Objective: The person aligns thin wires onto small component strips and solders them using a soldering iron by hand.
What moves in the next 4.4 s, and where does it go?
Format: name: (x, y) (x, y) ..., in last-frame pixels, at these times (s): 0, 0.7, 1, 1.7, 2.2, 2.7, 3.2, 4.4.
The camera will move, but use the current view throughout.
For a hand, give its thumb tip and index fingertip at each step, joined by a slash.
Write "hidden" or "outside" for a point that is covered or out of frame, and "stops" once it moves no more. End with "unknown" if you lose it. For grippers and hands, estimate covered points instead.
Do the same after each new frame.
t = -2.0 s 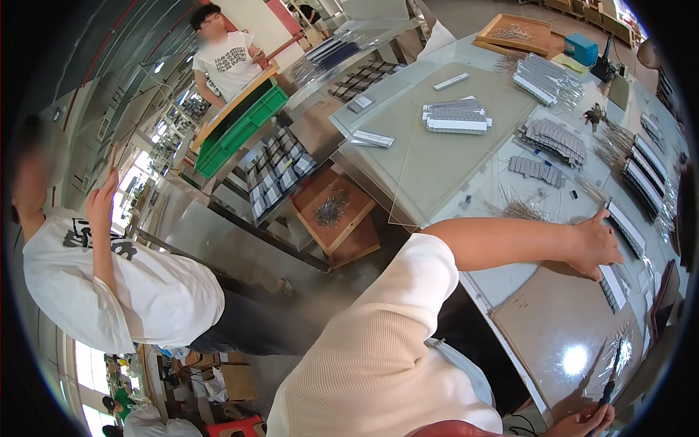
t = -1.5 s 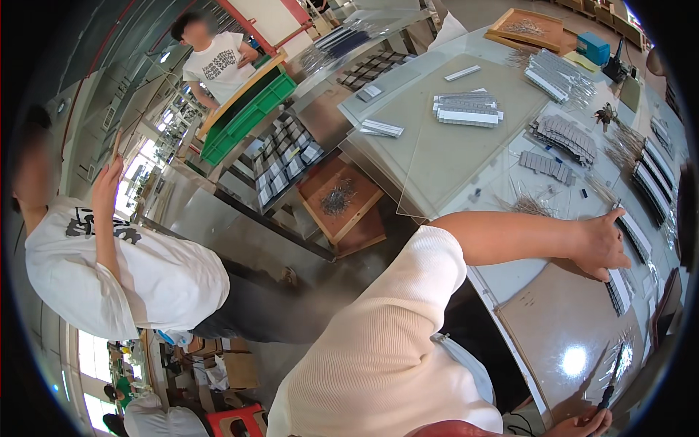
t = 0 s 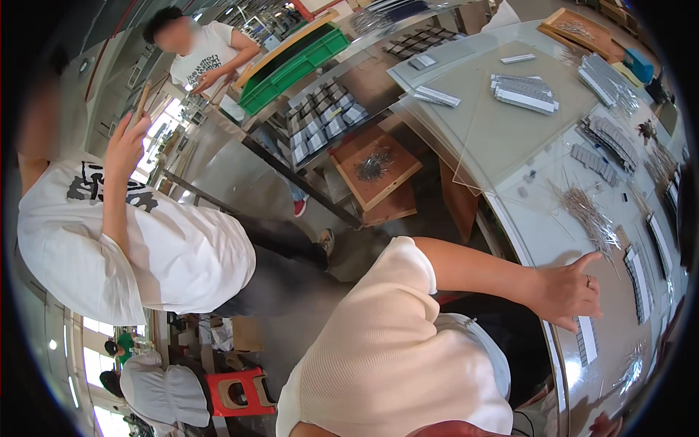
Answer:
blue soldering iron: hidden (584, 434) (586, 431) (588, 396) (590, 395) (589, 395) (589, 395) (580, 423)
thin flat silver wire: hidden hidden (595, 392) (589, 369) stops
left hand: (571, 333)/(594, 316) (572, 333)/(592, 323) (568, 308)/(589, 301) (557, 353)/(583, 343) (559, 360)/(583, 348) (563, 363)/(586, 354) unknown

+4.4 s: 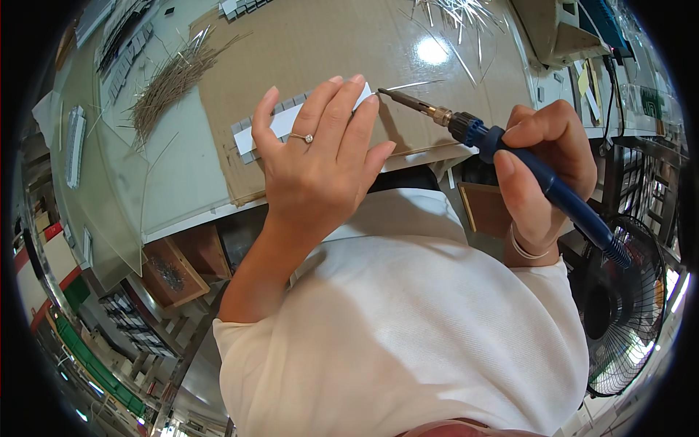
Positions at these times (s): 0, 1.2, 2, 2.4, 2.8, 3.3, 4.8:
blue soldering iron: (505, 151) hidden hidden hidden hidden hidden (527, 56)
left hand: (374, 142)/(368, 103) (388, 99)/(373, 78) (385, 116)/(381, 91) (321, 122)/(311, 122) (208, 203)/(200, 221) outside (188, 180)/(172, 168)
right hand: (501, 163)/(515, 143) (516, 16)/(503, 35) (507, 25)/(497, 37) unknown

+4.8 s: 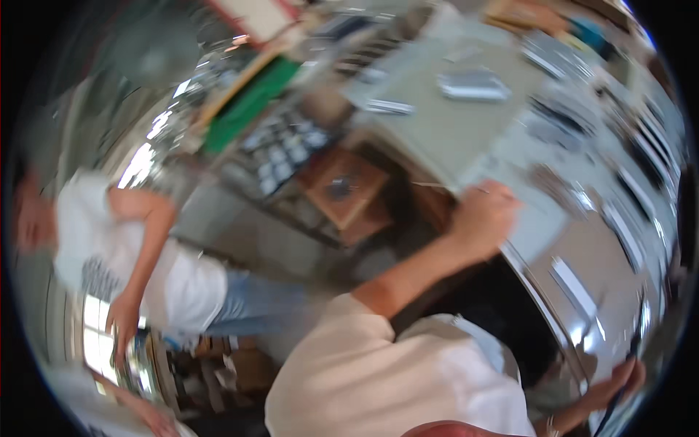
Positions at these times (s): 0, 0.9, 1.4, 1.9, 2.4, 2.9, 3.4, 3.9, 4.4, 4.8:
blue soldering iron: (630, 361) (624, 358) (627, 350) (615, 333) (596, 323) (576, 304) (577, 301) (646, 367) (633, 370) (633, 368)
gray component strip with white tape: (573, 287) (573, 287) (573, 287) (573, 287) (573, 287) (573, 287) (573, 287) (573, 287) (573, 287) (550, 299)
thin flat silver wire: hidden hidden (599, 318) (599, 318) (599, 318) (599, 318) (599, 318) (599, 318) (599, 318) (576, 337)
thin silver wire: hidden hidden (527, 224) (524, 230) (526, 234) (526, 234) (526, 234) (526, 234) (529, 237) (513, 235)
left hand: (506, 221)/(512, 207) (533, 253)/(535, 221) (515, 238)/(526, 219) (520, 266)/(531, 239) (522, 272)/(535, 246) (518, 272)/(536, 250) (522, 273)/(537, 250) (527, 265)/(541, 230) (523, 271)/(540, 241) (530, 306)/(548, 292)
right hand: (634, 360)/(635, 356) (629, 360)/(629, 357) (627, 360)/(633, 353) (608, 335)/(622, 333) (599, 328)/(612, 325) (571, 306)/(584, 307) (574, 304)/(587, 306) unknown

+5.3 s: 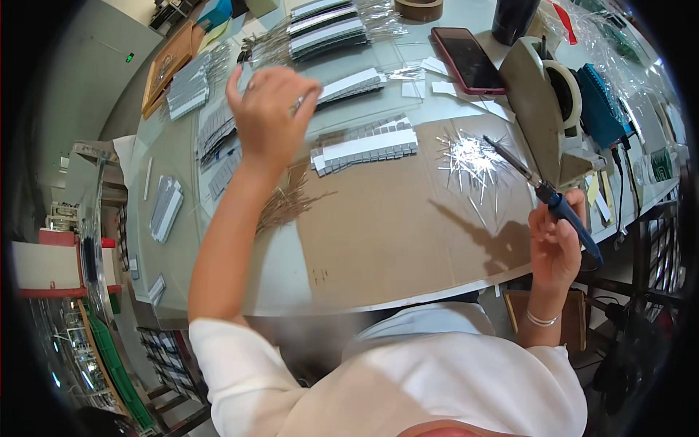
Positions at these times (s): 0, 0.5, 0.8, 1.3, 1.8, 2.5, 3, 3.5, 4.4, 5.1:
blue soldering iron: (553, 200) (526, 205) (529, 210) (506, 234) (488, 236) (558, 248) (515, 271) (512, 263) (525, 240) (482, 262)
gray component strip with white tape: (339, 86) (345, 99) (345, 99) (345, 99) hidden hidden hidden hidden hidden hidden
gray component strip with white tape: (366, 145) (375, 139) (370, 137) (381, 188) (387, 246) (392, 234) stops
thin flat silver wire: hidden hidden (491, 210) (473, 229) (451, 230) (459, 230) stops
left hand: (316, 97)/(314, 92) (370, 160)/(371, 125) (357, 150)/(362, 118) (362, 202)/(369, 166) (390, 275)/(393, 247) (406, 248)/(409, 231) (405, 249)/(409, 231) (407, 248)/(411, 230) (292, 275)/(285, 257) (318, 274)/(312, 247)
right hand: (566, 215)/(566, 197) (493, 227)/(503, 208) (510, 221)/(507, 207) (484, 251)/(481, 241) (471, 237)/(465, 232) (570, 266)/(567, 228) (521, 279)/(536, 266) (512, 270)/(527, 259) (543, 245)/(546, 235) (493, 274)/(506, 254)

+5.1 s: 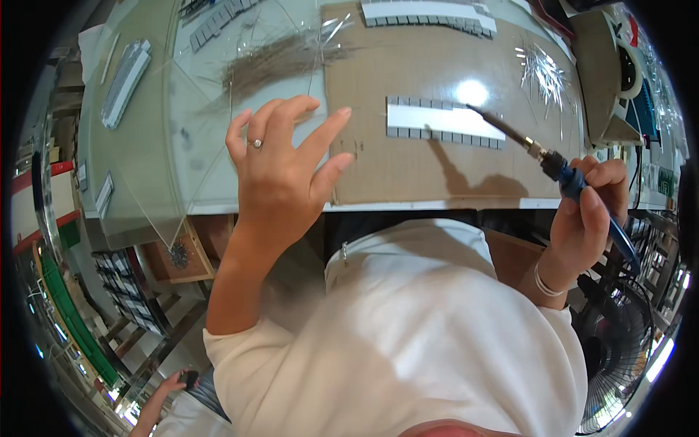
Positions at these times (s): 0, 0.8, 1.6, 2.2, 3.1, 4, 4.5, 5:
blue soldering iron: (570, 181) (547, 184) (480, 172) (593, 148) (595, 162) (583, 162) (594, 162) (566, 134)
gray component strip with white tape: (446, 121) (446, 121) (446, 121) (446, 121) (388, 183) outside stops
gray component strip with white tape: hidden hidden hidden hidden (423, 13) (423, 13) outside (424, 94)
thin silver wire: (325, 118) (344, 116) (343, 118) hidden hidden hidden hidden hidden
left hand: (340, 158)/(338, 118) (349, 163)/(355, 121) (353, 164)/(361, 120) (378, 160)/(380, 118) (392, 213)/(385, 187) outside (410, 11)/outside (415, 112)/(433, 68)
right hand: (589, 197)/(591, 181) (560, 197)/(572, 177) (479, 191)/(503, 173) (596, 151)/(603, 143) (608, 168)/(602, 167) (597, 170)/(592, 166) (572, 150)/(583, 138) (546, 149)/(555, 130)

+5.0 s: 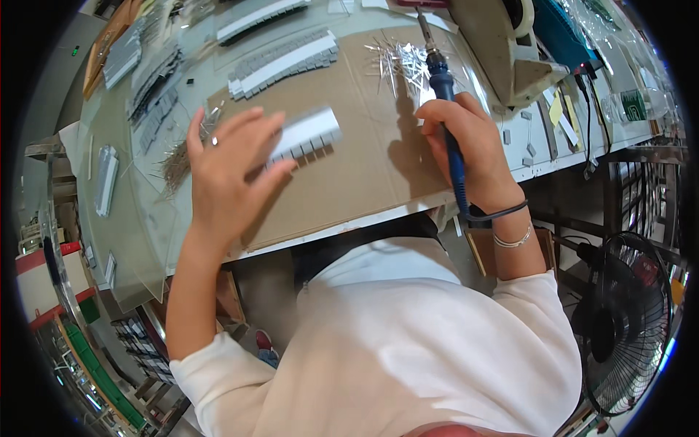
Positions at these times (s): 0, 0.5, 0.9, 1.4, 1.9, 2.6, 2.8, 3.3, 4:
blue soldering iron: (446, 109) (417, 132) (433, 142) (431, 140) (423, 147) (419, 149) (418, 150) (492, 178) (462, 188)
gray component strip with white tape: (287, 141) (304, 164) (299, 171) (307, 166) (312, 178) stops
thin flat silver wire: (421, 118) (383, 125) (405, 143) (397, 144) (391, 147) (390, 146) (390, 144) (398, 143) (398, 143)
left hand: (284, 159)/(277, 119) (331, 189)/(332, 158) (375, 190)/(377, 149) (342, 193)/(342, 152) (352, 201)/(351, 161) (366, 197)/(360, 161) (376, 199)/(366, 161) (379, 203)/(362, 164) unknown
right hand: (434, 135)/(423, 113) (408, 167)/(397, 145) (424, 184)/(414, 166) (414, 163)/(401, 143) (405, 174)/(393, 158) (400, 185)/(390, 162) (399, 190)/(397, 156) (503, 199)/(510, 170) (468, 201)/(484, 184)

